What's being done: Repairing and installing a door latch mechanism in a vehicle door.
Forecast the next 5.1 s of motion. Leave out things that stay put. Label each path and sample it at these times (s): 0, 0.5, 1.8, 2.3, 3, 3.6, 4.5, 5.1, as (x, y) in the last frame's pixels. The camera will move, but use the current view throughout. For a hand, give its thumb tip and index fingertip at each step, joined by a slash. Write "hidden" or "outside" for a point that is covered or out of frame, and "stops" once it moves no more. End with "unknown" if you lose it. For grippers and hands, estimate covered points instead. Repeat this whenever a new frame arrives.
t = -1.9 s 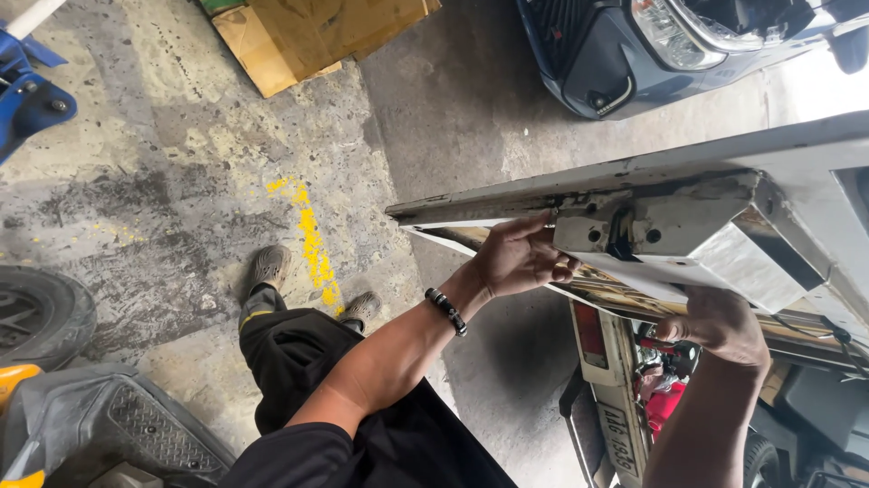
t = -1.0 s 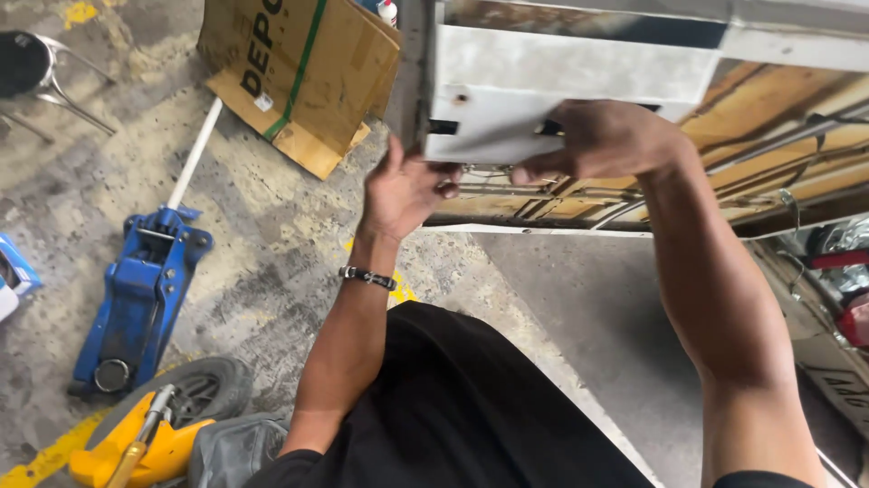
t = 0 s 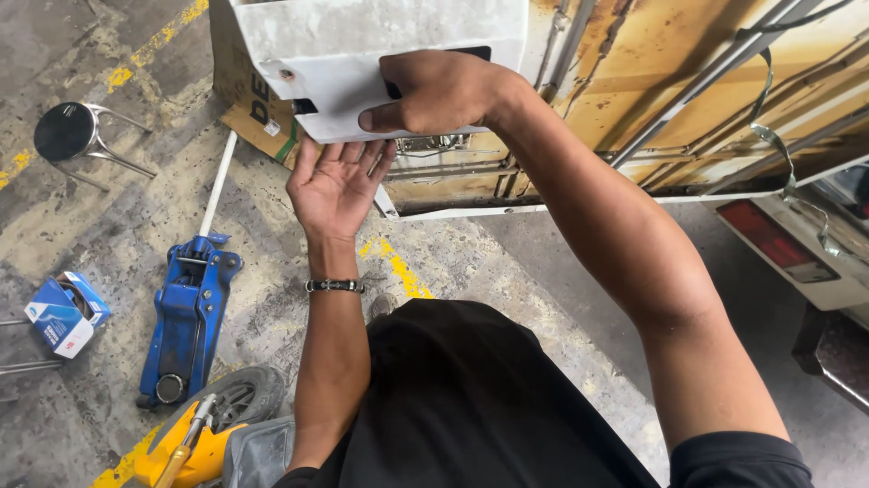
brass door latch with yellow clips: hidden hidden (496, 343) outside outside outside outside outside
left hand: (296, 137)/(348, 115) (352, 121)/(369, 110) (481, 353)/(491, 362) outside outside outside outside outside
right hand: (367, 125)/(396, 104) (359, 103)/(394, 77) (533, 380)/(550, 360) outside outside outside outside outside

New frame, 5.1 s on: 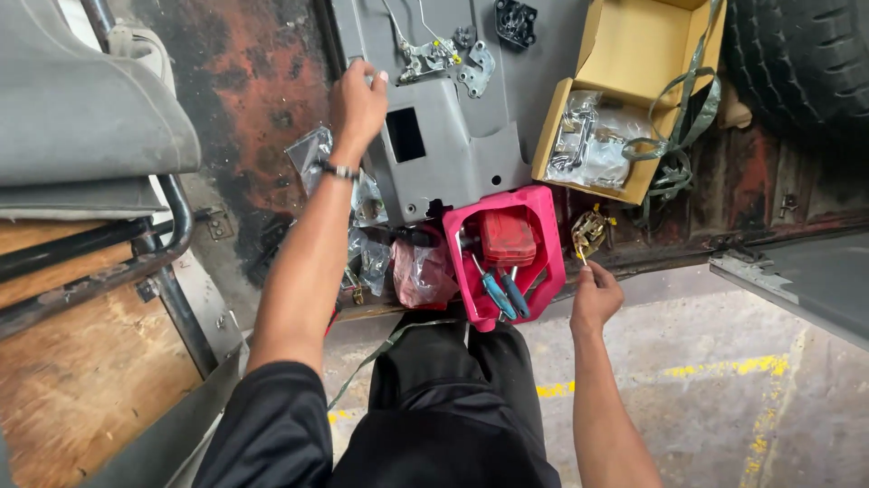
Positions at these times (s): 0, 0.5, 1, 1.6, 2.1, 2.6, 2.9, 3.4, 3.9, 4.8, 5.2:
brass door latch with yellow clips: (591, 229) (574, 206) (554, 210) stops
red and pink patterned rag: (422, 272) (412, 256) (490, 211) (579, 327) (601, 204) (556, 267) (629, 359) (568, 435) (505, 444) (508, 475) outside
silver door latch mechanism: (426, 57) (426, 57) (426, 57) (426, 57) (418, 84) (509, 397) outside outside outside (626, 471) outside
bent metal linkage rod: (392, 19) (392, 19) (392, 19) outside outside (297, 454) outside outside outside outside outside
left hand: (384, 73)/(373, 76) (385, 255)/(386, 253) (350, 59)/(360, 63) outside outside outside outside unknown
right hand: (584, 268)/(588, 261) (562, 243)/(569, 227) (469, 260)/(455, 251) (564, 357)/(559, 333) (624, 294)/(620, 222) (644, 455)/(649, 401) outside outside outside outside outside

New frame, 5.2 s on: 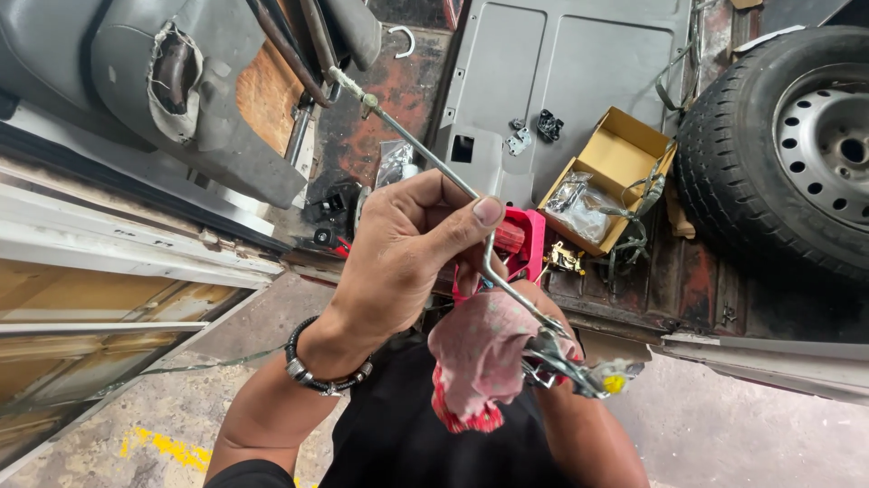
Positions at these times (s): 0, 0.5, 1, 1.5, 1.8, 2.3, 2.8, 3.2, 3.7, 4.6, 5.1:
red and pink patterned rag: (478, 358) (510, 316) (499, 317) (503, 308) (506, 305) (493, 315) (511, 312) (486, 304) (490, 322) (499, 312) (498, 301)
silver door latch mechanism: (577, 370) (479, 368) (467, 349) (467, 338) (468, 341) (473, 371) (478, 342) (480, 351) (482, 365) (478, 346) (478, 329)
bent metal linkage rod: (434, 160) (464, 154) (499, 160) (508, 162) (481, 163) (475, 167) (462, 156) (465, 157) (468, 164) (481, 179) (496, 197)
left hand: (489, 205)/(483, 227) (470, 225)/(490, 211) (487, 262)/(497, 248) (494, 275)/(500, 246) (487, 265)/(490, 236) (492, 251)/(482, 232) (484, 240)/(475, 227) (489, 235)/(476, 221) (488, 239)/(479, 230) (494, 259)/(489, 239) (498, 256)/(494, 244)
right hand: (518, 330)/(471, 323) (499, 302)/(483, 290) (509, 298)/(496, 286) (511, 286)/(502, 281) (518, 282)/(516, 283) (501, 355)/(470, 311) (520, 303)/(495, 271) (476, 322)/(465, 283) (492, 290)/(460, 283) (502, 283)/(474, 305) (502, 269)/(494, 299)

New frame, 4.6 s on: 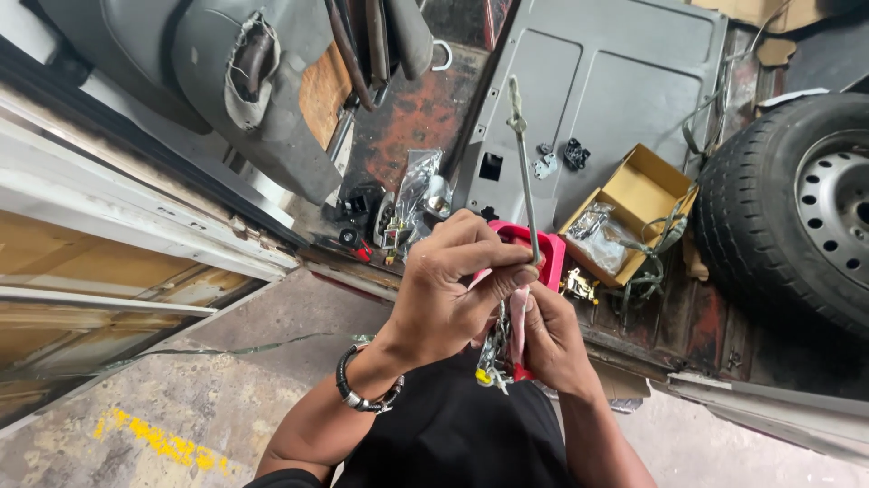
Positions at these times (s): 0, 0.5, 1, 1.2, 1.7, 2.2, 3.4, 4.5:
red and pink patterned rag: (517, 323) (514, 310) (494, 293) (462, 291) (443, 295) (446, 296) (463, 267) (563, 233)
silver door latch mechanism: (494, 355) (493, 337) (497, 339) (483, 337) (466, 316) (456, 318) (477, 314) (467, 297)
bent metal linkage rod: (527, 190) (537, 209) (488, 193) (448, 171) (435, 185) (412, 185) (437, 201) (487, 225)
left hand: (529, 272)/(528, 251) (531, 269)/(529, 256) (508, 251)/(505, 240) (475, 241)/(472, 233) (442, 257)/(462, 271) (424, 292)/(450, 269) (447, 247)/(447, 227) (483, 261)/(491, 252)
right hand: (525, 294)/(492, 312) (523, 279)/(510, 308) (491, 296)/(484, 293) (463, 307)/(458, 286) (452, 312)/(447, 290) (451, 302)/(443, 293) (472, 305)/(469, 281) (575, 235)/(558, 217)

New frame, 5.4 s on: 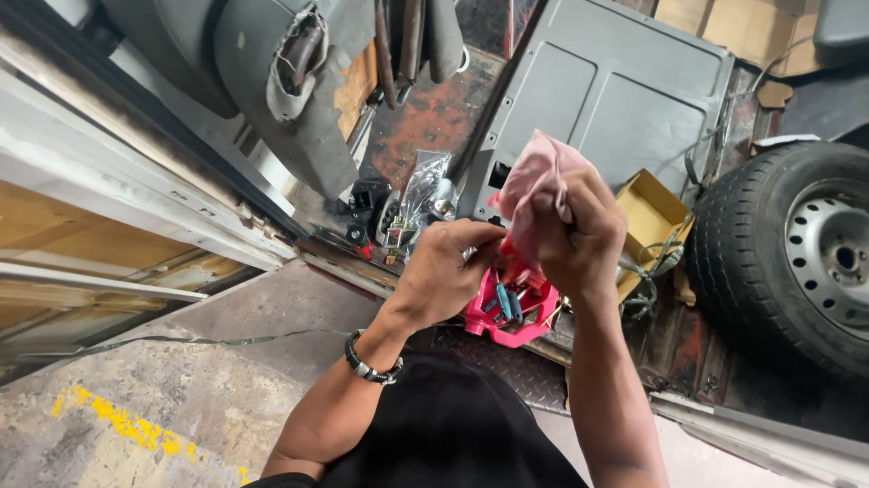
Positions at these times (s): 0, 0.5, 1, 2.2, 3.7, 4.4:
red and pink patterned rag: (534, 192) (485, 283) (447, 276) (699, 326) (528, 362) (529, 370)
silver door latch mechanism: hidden hidden hidden (484, 261) (570, 317) (558, 325)
bent metal linkage rod: (497, 208) (495, 199) (463, 178) (439, 158) (505, 157) (449, 219)
left hand: (501, 249)/(508, 239) (496, 232)/(504, 228) (476, 217)/(483, 204) (449, 173)/(460, 178) (546, 212)/(558, 222) (526, 265)/(535, 261)
right hand: (547, 189)/(548, 196) (484, 253)/(482, 242) (446, 259)/(447, 252) (711, 327)/(721, 321) (561, 291)/(525, 290) (548, 305)/(525, 309)

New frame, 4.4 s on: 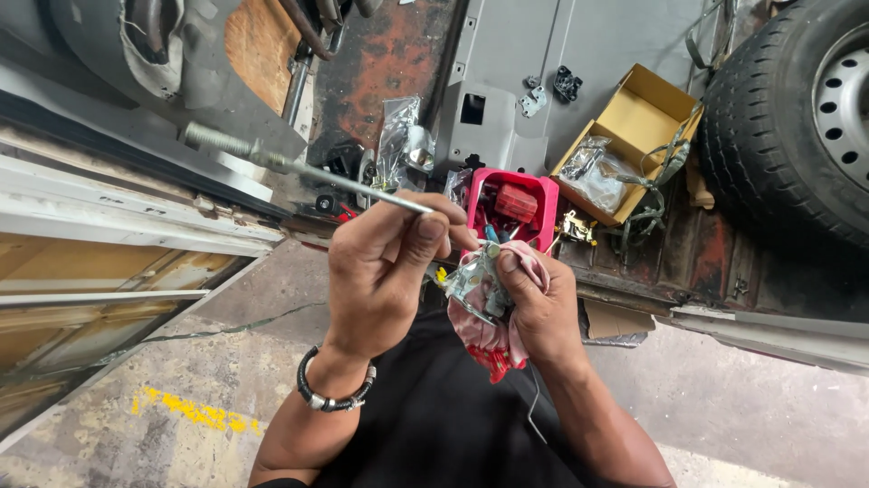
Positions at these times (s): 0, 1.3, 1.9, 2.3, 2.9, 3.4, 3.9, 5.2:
red and pink patterned rag: (496, 325) (526, 284) (537, 270) (575, 221) (558, 136) (442, 200) (488, 182) (500, 192)
silver door latch mechanism: (475, 282) (478, 267) (495, 260) (579, 169) (568, 90) (413, 140) (396, 145) (396, 145)
bent metal linkage rod: (346, 184) (361, 184) (365, 149) (342, 155) (291, 244) (325, 224) (342, 149) (249, 150)
left hand: (439, 221)/(458, 213) (435, 220)/(463, 209) (444, 184)/(458, 158) (402, 175)/(415, 156) (318, 244)/(325, 236) (326, 222)/(333, 215) (376, 168)/(383, 155) (332, 151)/(345, 141)
right hand: (505, 255)/(487, 262) (507, 257)/(503, 242) (501, 291)/(507, 246) (648, 157)/(601, 152) (597, 97)/(584, 100) (443, 152)/(443, 160) (531, 152)/(508, 154) (559, 178)/(524, 147)

